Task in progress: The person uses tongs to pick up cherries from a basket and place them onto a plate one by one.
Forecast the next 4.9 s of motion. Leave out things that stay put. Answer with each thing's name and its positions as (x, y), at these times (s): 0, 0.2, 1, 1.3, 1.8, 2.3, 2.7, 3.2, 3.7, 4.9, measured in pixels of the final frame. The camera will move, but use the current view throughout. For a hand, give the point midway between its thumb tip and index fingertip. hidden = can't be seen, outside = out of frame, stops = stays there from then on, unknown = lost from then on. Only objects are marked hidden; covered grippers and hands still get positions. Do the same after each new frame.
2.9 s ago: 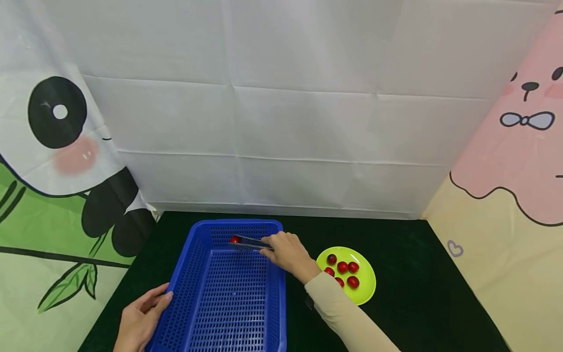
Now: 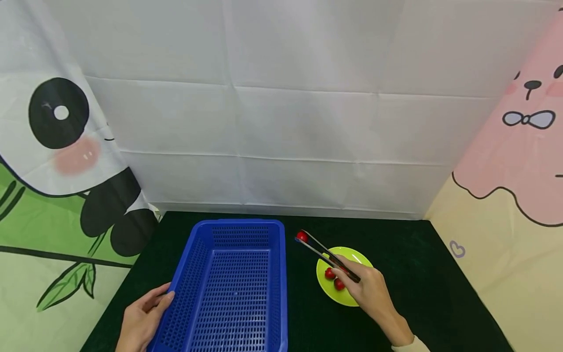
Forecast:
metal tongs with black grips: (327, 256) (335, 260) (360, 276) (366, 282) (368, 284) (367, 284) (373, 281) (384, 274) (396, 273) (409, 282)
red cherry: (302, 237) (310, 240) (336, 256) (342, 263) (346, 269) (345, 276) stops
right hand: (326, 264) (333, 267) (358, 283) (363, 286) (366, 289) (364, 288) (368, 285) (379, 279) (392, 279) (405, 291)

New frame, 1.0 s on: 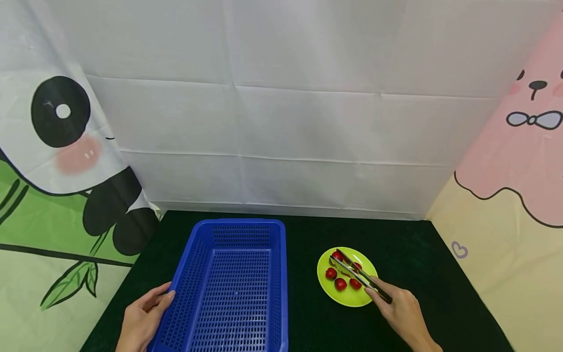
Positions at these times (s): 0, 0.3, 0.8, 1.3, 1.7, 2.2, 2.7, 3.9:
metal tongs with black grips: (361, 277) (367, 283) (369, 285) (368, 285) (374, 281) (385, 275) (398, 274) (411, 283)
red cherry: (337, 256) (343, 264) (347, 269) (346, 276) stops
right hand: (359, 283) (364, 287) (367, 289) (365, 289) (369, 285) (380, 280) (393, 279) (407, 292)

